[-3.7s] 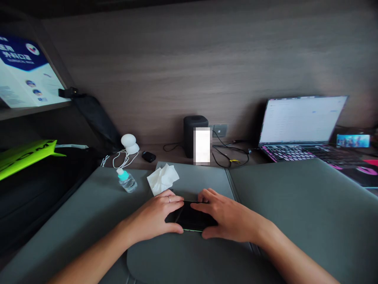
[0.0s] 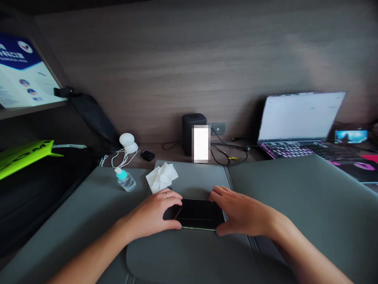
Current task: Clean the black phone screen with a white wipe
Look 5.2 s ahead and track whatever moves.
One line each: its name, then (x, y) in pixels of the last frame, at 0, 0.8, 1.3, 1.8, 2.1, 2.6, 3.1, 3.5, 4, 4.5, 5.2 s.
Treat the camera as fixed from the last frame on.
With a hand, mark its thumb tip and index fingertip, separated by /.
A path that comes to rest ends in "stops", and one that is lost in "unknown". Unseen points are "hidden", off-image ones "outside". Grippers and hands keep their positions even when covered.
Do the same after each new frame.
white wipe: (161, 177) (161, 177) (161, 177) (161, 177) (164, 175) (182, 206) (184, 210) (193, 211) (202, 211) stops
left hand: (179, 225)/(184, 207) (178, 225)/(184, 206) (178, 226)/(186, 207) (177, 203)/(179, 195) (172, 195)/(170, 182) (182, 220)/(188, 201) (180, 241)/(187, 191) (178, 232)/(185, 189) (177, 228)/(185, 204) (177, 227)/(183, 203) (178, 228)/(184, 206)
right hand: (221, 232)/(213, 209) (203, 212)/(195, 213) (199, 215)/(193, 216) (198, 205)/(192, 207) (198, 203)/(192, 200) (192, 210)/(187, 203) (190, 217)/(195, 217) (194, 217)/(199, 223) (203, 214)/(201, 215) stops

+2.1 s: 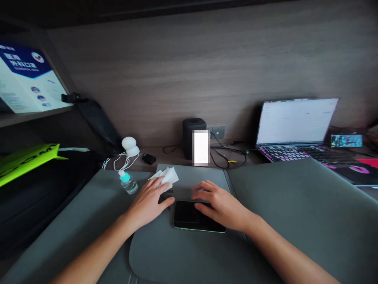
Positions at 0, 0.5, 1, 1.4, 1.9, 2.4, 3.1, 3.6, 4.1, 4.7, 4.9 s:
white wipe: (165, 177) (182, 206) (185, 209) (193, 211) (201, 211) (199, 214) (200, 214) (196, 213) (216, 218) (205, 219) (200, 221)
left hand: (172, 197)/(171, 184) (182, 220)/(188, 202) (180, 241)/(187, 193) (178, 232)/(185, 191) (177, 229)/(185, 205) (177, 228)/(183, 204) (179, 229)/(184, 207) (178, 227)/(184, 206) (176, 226)/(182, 203) (177, 227)/(185, 204) (178, 228)/(186, 204)
right hand: (197, 204)/(192, 202) (192, 211)/(187, 204) (190, 217)/(195, 218) (193, 218)/(198, 223) (202, 215)/(200, 216) (200, 217)/(197, 218) (200, 215)/(198, 218) (199, 213)/(198, 218) (217, 219)/(211, 219) (208, 225)/(202, 223) (203, 225)/(196, 224)

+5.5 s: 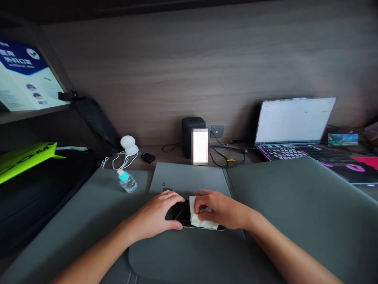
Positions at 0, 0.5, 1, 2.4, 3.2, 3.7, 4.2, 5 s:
white wipe: (201, 214) (192, 212) (193, 218) (197, 209) (197, 209) (191, 212) (198, 214) (194, 215)
right hand: (201, 215)/(198, 217) (192, 212)/(191, 214) (192, 218)/(191, 220) unknown

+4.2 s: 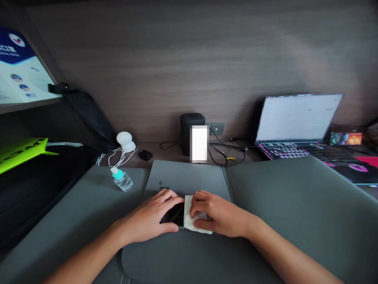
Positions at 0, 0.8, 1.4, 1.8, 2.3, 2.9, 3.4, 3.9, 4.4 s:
white wipe: (195, 215) (191, 216) (189, 215) (190, 220) (195, 210) (200, 216) (190, 222) (194, 219) (196, 221)
right hand: (195, 226)/(191, 221) (194, 216)/(189, 220) (193, 215)/(192, 221) (193, 219)/(191, 224) (194, 214)/(193, 216) (198, 229)/(195, 221) (194, 228)/(191, 223) (195, 233)/(192, 224) (197, 230)/(195, 224)

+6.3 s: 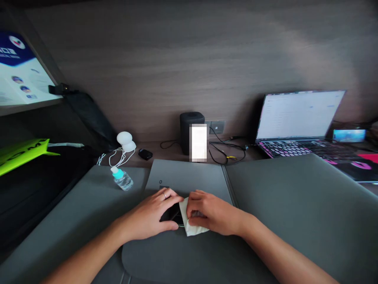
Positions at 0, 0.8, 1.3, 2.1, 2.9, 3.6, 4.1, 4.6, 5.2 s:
white wipe: (191, 218) (194, 215) (189, 218) (199, 218) (194, 218) (194, 220) (193, 219) (196, 212) (202, 211)
right hand: (193, 220)/(193, 219) (189, 220)/(191, 221) (192, 221)/(192, 221) (197, 225)/(197, 225) (195, 218)/(195, 220) (196, 223)/(195, 222) (194, 224)/(193, 223) (193, 216)/(193, 218) (201, 216)/(201, 219)

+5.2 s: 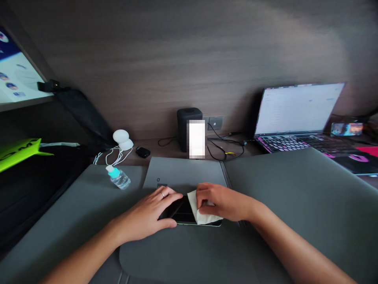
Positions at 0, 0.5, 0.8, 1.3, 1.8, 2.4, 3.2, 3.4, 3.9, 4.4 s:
white wipe: (201, 209) (217, 197) (225, 188) (224, 180) (224, 180) (224, 180) (216, 186) (216, 186) (215, 181) (184, 198)
clear glass screen protector: (190, 210) (190, 210) (190, 210) (193, 211) (191, 208) (185, 189) (173, 178) stops
left hand: (175, 221)/(185, 198) (175, 221)/(185, 198) (174, 222)/(185, 199) (174, 222)/(185, 199) (173, 218)/(183, 192) (167, 189)/(172, 185) (163, 183)/(163, 189) (166, 189)/(168, 191) (177, 210)/(183, 194) (177, 221)/(183, 195)
right hand: (200, 214)/(201, 217) (213, 191)/(216, 198) (220, 176)/(219, 178) (212, 225)/(207, 200) (209, 210)/(212, 198) (201, 186)/(201, 188) (214, 191)/(215, 186) (214, 189)/(216, 187) (212, 186)/(214, 190) (186, 220)/(177, 211)

